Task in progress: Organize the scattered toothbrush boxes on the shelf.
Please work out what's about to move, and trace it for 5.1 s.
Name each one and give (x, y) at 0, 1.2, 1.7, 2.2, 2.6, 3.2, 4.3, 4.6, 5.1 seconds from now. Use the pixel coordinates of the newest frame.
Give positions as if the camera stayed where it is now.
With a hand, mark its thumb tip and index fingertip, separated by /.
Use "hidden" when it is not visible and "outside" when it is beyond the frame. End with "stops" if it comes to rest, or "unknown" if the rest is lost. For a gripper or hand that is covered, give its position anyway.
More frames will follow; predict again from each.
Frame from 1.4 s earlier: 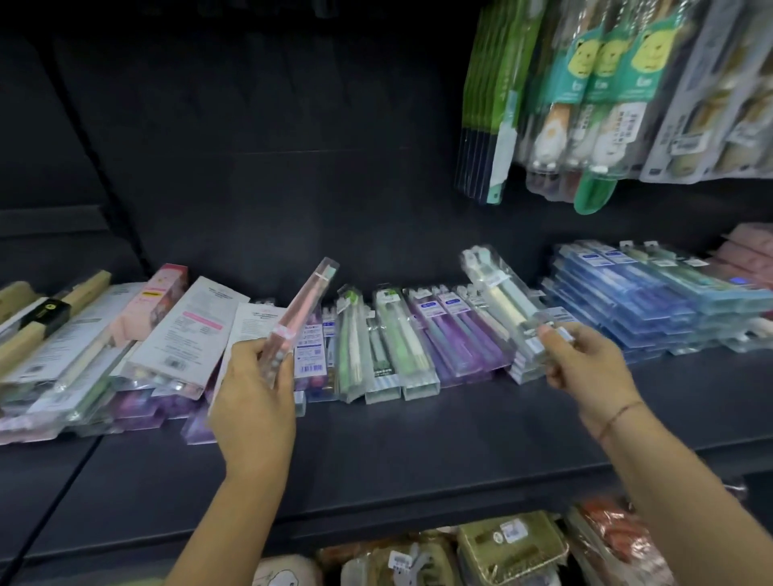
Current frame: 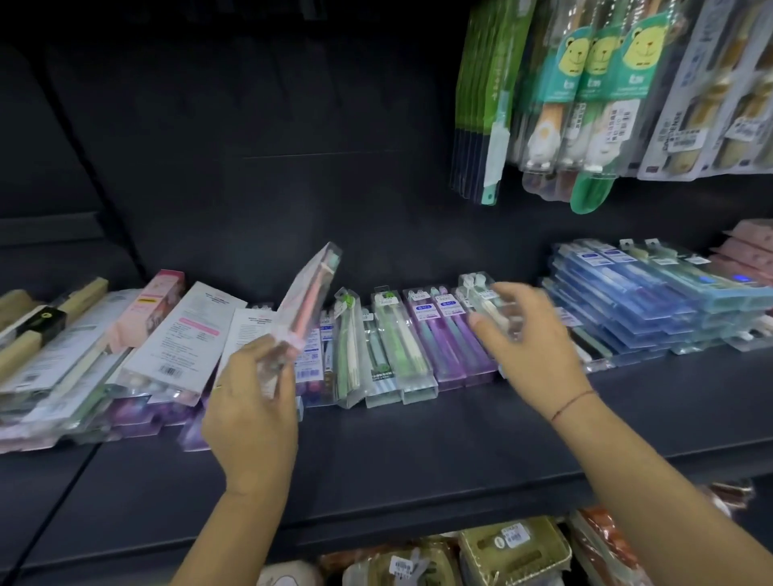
pink four-toothbrush pack: (302, 308) (384, 398) (346, 394) (389, 376) (430, 403) (355, 366) (279, 375) (269, 374) (163, 350)
pink four-toothbrush pack: (245, 338) (258, 367) (297, 385) (342, 361) (399, 402) (305, 312) (312, 342) (299, 340) (209, 312)
purple toothbrush box: (310, 356) (310, 356) (310, 356) (310, 356) (308, 345) (320, 325) (436, 321) (452, 337) (444, 310)
left hand: (287, 359)/(271, 346) (252, 393)/(226, 402) (389, 449)/(360, 413) (287, 384)/(286, 368) (333, 367)/(293, 341) (331, 380)/(290, 336) (304, 380)/(298, 365) (293, 377)/(286, 363) (199, 355)/(192, 344)
right hand: (470, 313)/(490, 282) (401, 404)/(403, 376) (379, 398)/(381, 379) (405, 392)/(409, 358) (452, 418)/(451, 376) (360, 350)/(363, 319) (449, 344)/(460, 312) (456, 381)/(456, 336) (431, 366)/(439, 330)

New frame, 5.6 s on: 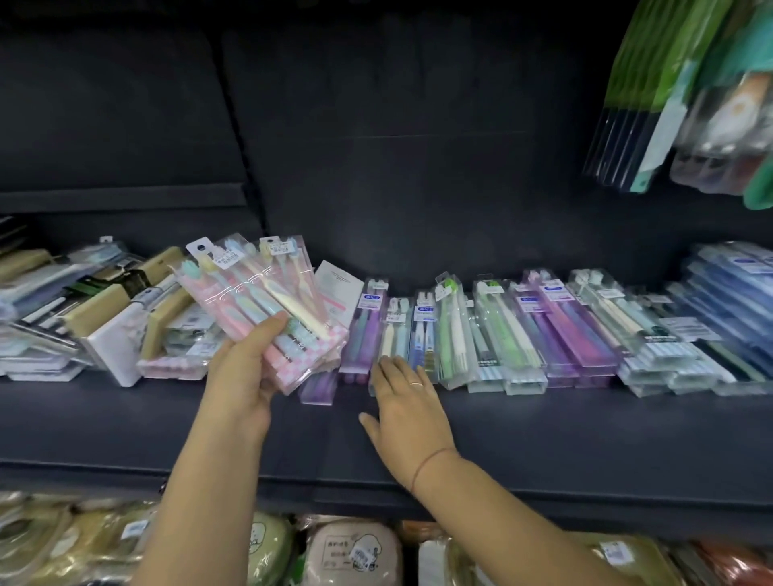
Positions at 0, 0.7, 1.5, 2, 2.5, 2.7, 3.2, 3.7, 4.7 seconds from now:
pink four-toothbrush pack: (262, 314) (293, 318) (305, 321) (292, 320) (294, 320) (292, 320) (295, 321) (302, 323) (310, 324)
pink four-toothbrush pack: (297, 284) (328, 289) (338, 291) (326, 291) (328, 290) (328, 290) (329, 291) (336, 293) (343, 295)
striped clear toothbrush box: (393, 336) (455, 416) (485, 337) (471, 322) (478, 329) stops
green and white toothbrush box: (454, 330) (454, 330) (454, 330) (454, 330) (440, 334) (441, 353) (446, 376) (452, 379) (522, 318)
left hand: (289, 316)/(281, 309) (319, 325)/(311, 316) (332, 326)/(319, 319) (318, 323)/(309, 317) (317, 325)/(308, 317) (317, 325)/(308, 317) (320, 325)/(311, 315) (325, 328)/(318, 319) (334, 328)/(327, 319)
right hand: (359, 439)/(378, 386) (455, 454)/(476, 408) (475, 357)/(488, 344) (458, 369)/(483, 350) (414, 422)/(424, 392) (410, 450)/(420, 409) (427, 419)/(490, 371) (444, 423)/(472, 410) (461, 390)/(481, 337)

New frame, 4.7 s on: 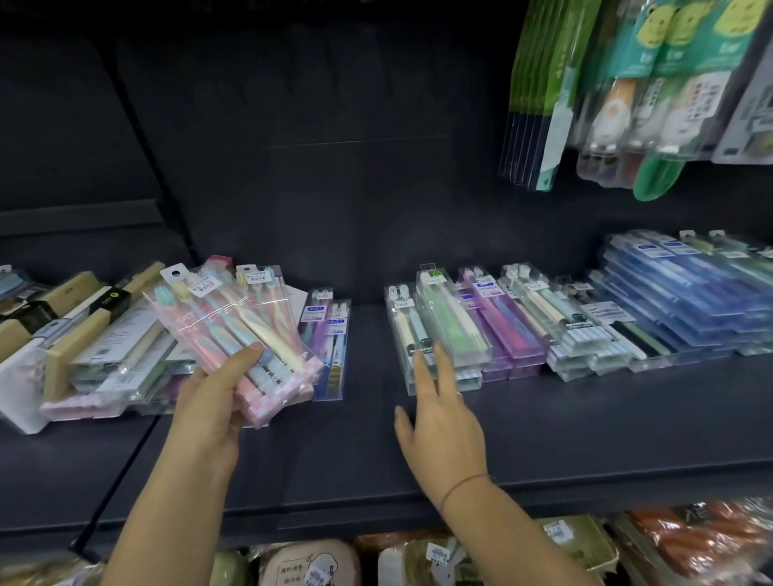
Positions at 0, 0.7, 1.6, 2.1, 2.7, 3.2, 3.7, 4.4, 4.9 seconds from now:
pink four-toothbrush pack: (234, 344) (229, 343) (233, 344) (232, 343) (232, 343) (231, 346) (205, 346) (205, 345) (224, 349)
pink four-toothbrush pack: (269, 311) (264, 309) (268, 309) (268, 309) (268, 310) (268, 311) (244, 310) (245, 309) (263, 313)
striped clear toothbrush box: (411, 331) (384, 338) (371, 354) (375, 352) (400, 343) (398, 334) (412, 339) stops
blue toothbrush box: (333, 350) (333, 350) (333, 350) (333, 350) (333, 350) (333, 350) (333, 350) (326, 341) (391, 412)
left hand: (261, 345)/(254, 337) (257, 347)/(247, 337) (262, 346)/(253, 339) (258, 345)/(249, 338) (261, 347)/(252, 340) (259, 348)/(251, 339) (237, 343)/(229, 337) (237, 345)/(230, 337) (251, 351)/(242, 341)
right hand: (398, 395)/(414, 340) (369, 424)/(385, 373) (354, 442)/(372, 404) (364, 400)/(386, 379) (391, 383)/(421, 364) (396, 370)/(433, 359) (397, 375)/(431, 334) (309, 412)/(321, 354) (380, 494)/(390, 452)

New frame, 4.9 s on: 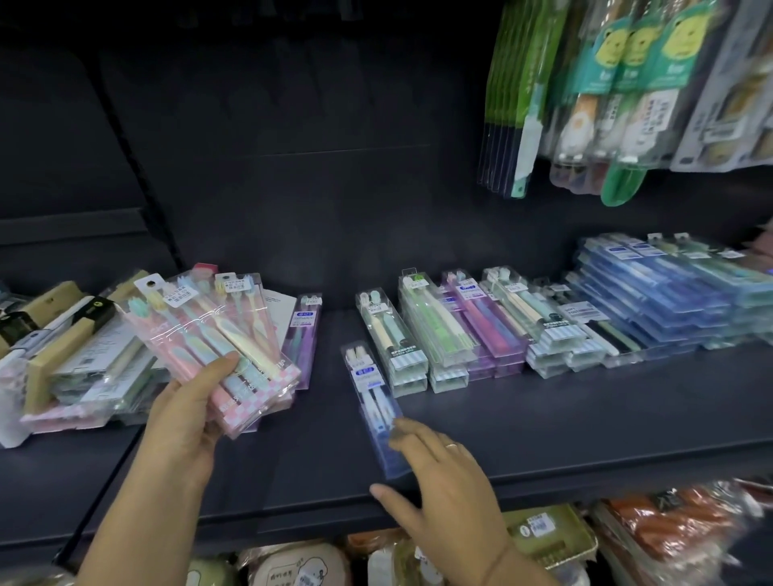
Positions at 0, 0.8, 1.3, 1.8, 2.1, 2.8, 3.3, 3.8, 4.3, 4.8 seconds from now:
pink four-toothbrush pack: (211, 355) (270, 338) (340, 340) (333, 334) (334, 335) (349, 296) (382, 297) (375, 309) (336, 366) (359, 365)
pink four-toothbrush pack: (250, 319) (320, 302) (393, 310) (386, 299) (385, 297) (404, 259) (440, 262) (413, 255) (354, 332) (346, 406)
blue toothbrush box: (376, 408) (480, 371) (648, 331) (649, 336) (670, 326) (664, 286) (650, 261) (642, 254) stops
left hand: (239, 356)/(229, 347) (277, 333)/(295, 340) (356, 336)/(367, 337) (363, 328)/(362, 326) (372, 334)/(355, 332) (387, 300)/(383, 294) (412, 307)/(428, 292) (411, 319)/(394, 306) (283, 349)/(306, 354) (314, 401)/(287, 387)
right hand: (368, 491)/(377, 451) (542, 428)/(547, 383) (703, 381)/(731, 349) (681, 372)/(712, 367) (700, 366)/(740, 370) (693, 326)/(732, 317) (668, 286)/(690, 273) (434, 341)/(441, 322) (356, 387)/(347, 407) (381, 387)/(364, 402)

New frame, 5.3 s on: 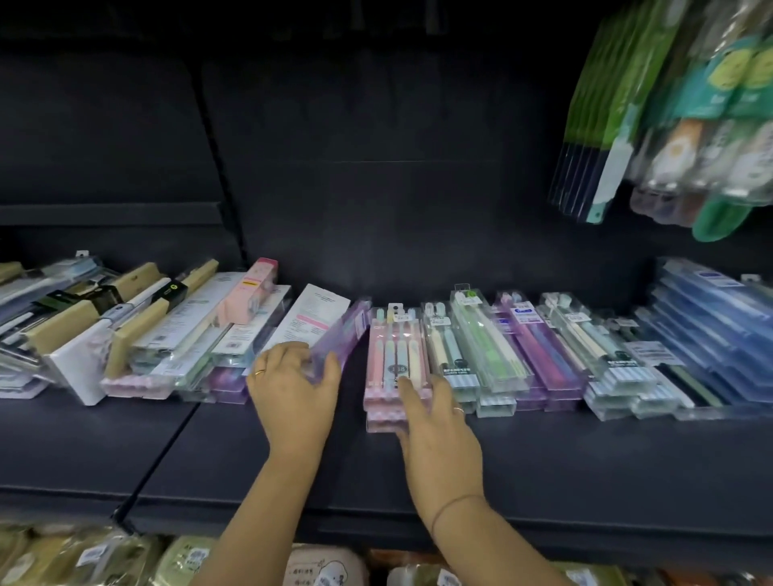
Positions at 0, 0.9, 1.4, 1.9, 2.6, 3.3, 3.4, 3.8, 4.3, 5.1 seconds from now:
pink four-toothbrush pack: (396, 360) (393, 345) stops
green and white toothbrush box: (488, 341) (488, 341) (473, 334) (446, 323) (404, 324) (375, 354) (372, 353) (371, 354) (349, 333) (344, 317)
green and white toothbrush box: (496, 398) (496, 398) (496, 398) (496, 398) (497, 337) (418, 360) (413, 361) (416, 360) (395, 348) (390, 332)
purple toothbrush box: (339, 340) (553, 336) (514, 338) stops
striped clear toothbrush box: (496, 408) (496, 408) (496, 408) (496, 408) (496, 408) (496, 408) (496, 408) (475, 360) (485, 390) (437, 332)
left hand: (328, 353)/(320, 368) (533, 390)/(501, 339) (500, 384)/(484, 334) (455, 352)/(433, 323) (410, 373)/(392, 343) (392, 381)/(395, 384) (398, 384)/(405, 387) (409, 391)/(405, 391) (387, 381)/(384, 383) (381, 366)/(374, 356)
right hand: (397, 477)/(397, 402) (565, 356)/(565, 345) (515, 379)/(519, 334) (523, 374)/(525, 340) (518, 366)/(519, 343) (431, 413)/(422, 405) (426, 426)/(421, 399) (470, 451)/(480, 387) (475, 422)/(509, 400) (421, 350)/(459, 339)

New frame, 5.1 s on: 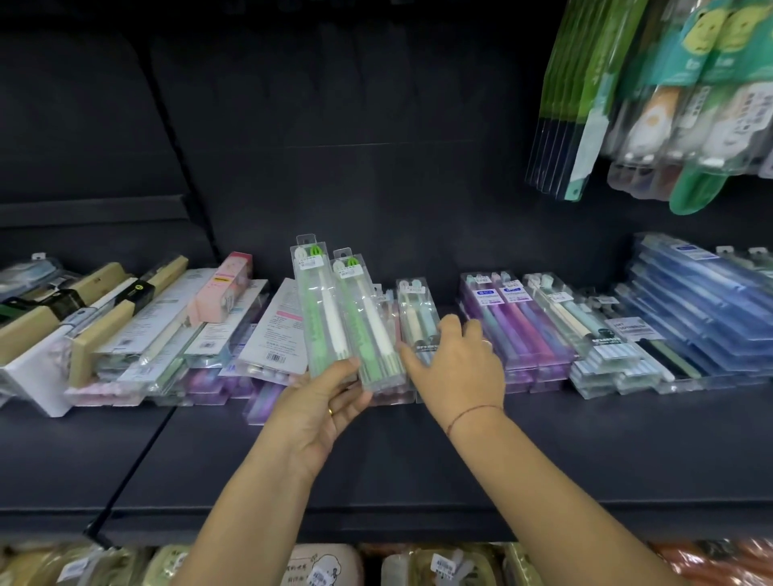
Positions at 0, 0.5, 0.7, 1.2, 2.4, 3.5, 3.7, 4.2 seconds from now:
pink four-toothbrush pack: (278, 332) (278, 332) (278, 332) (278, 332) (291, 322) (275, 314) (337, 323) (373, 327)
green and white toothbrush box: (322, 309) (424, 314) (388, 320) (420, 326) (462, 337) stops
green and white toothbrush box: (368, 323) (483, 341) (480, 354) (464, 389) stops
left hand: (362, 359)/(355, 348) (445, 374)/(444, 369) (397, 351)/(405, 366) (431, 367)/(430, 377) (336, 357)/(304, 321) (235, 348)/(245, 361) (314, 347)/(316, 350) (325, 378)/(317, 360)
right hand: (403, 339)/(441, 325) (477, 374)/(466, 391) (481, 372)/(471, 392) (484, 380)/(476, 408) (449, 406)/(444, 400) (299, 380)/(302, 366) (327, 366)/(327, 351) (379, 385)/(356, 393)

